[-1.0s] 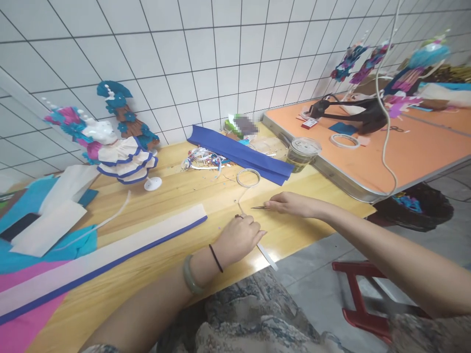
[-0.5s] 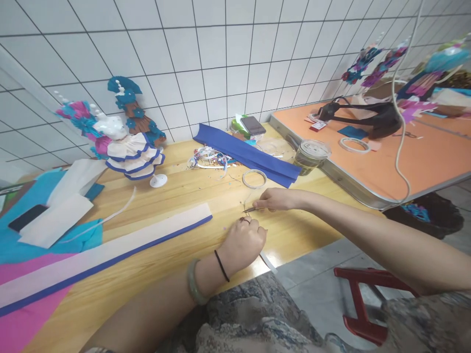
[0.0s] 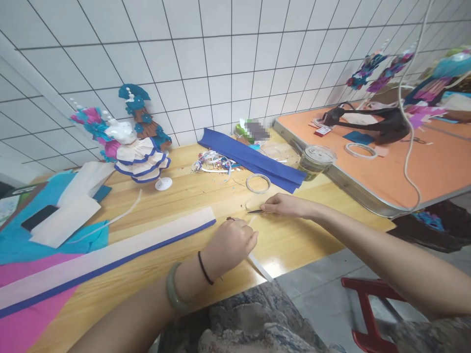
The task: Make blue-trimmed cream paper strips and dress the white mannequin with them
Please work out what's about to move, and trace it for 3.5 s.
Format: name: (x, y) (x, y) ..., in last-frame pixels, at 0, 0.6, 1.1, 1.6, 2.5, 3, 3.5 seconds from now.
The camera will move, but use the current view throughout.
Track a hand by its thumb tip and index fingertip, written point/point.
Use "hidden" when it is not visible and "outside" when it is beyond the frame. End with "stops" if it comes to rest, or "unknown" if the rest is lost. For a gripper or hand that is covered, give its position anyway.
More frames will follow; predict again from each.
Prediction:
cream paper strip with blue trim: (110, 259) (110, 259) (110, 259) (110, 259) (113, 262) (163, 248) (208, 235)
yellow and black thread snips: (258, 209) (272, 209) (274, 207) (272, 215) (269, 230) stops
thin white tape backing strip: (258, 265) (227, 162) hidden hidden hidden hidden hidden
left hand: (254, 234)/(246, 244) (203, 98)/(199, 96) (216, 133)/(213, 130) (167, 213)/(170, 212) (102, 303)/(117, 289) (14, 317)/(16, 307) (152, 273)/(149, 260)
right hand: (259, 209)/(268, 218) (275, 209)/(276, 221) (279, 210)/(275, 220) (278, 221)/(279, 214) (211, 229)/(208, 226) (222, 212)/(218, 199) (275, 174)/(271, 167)

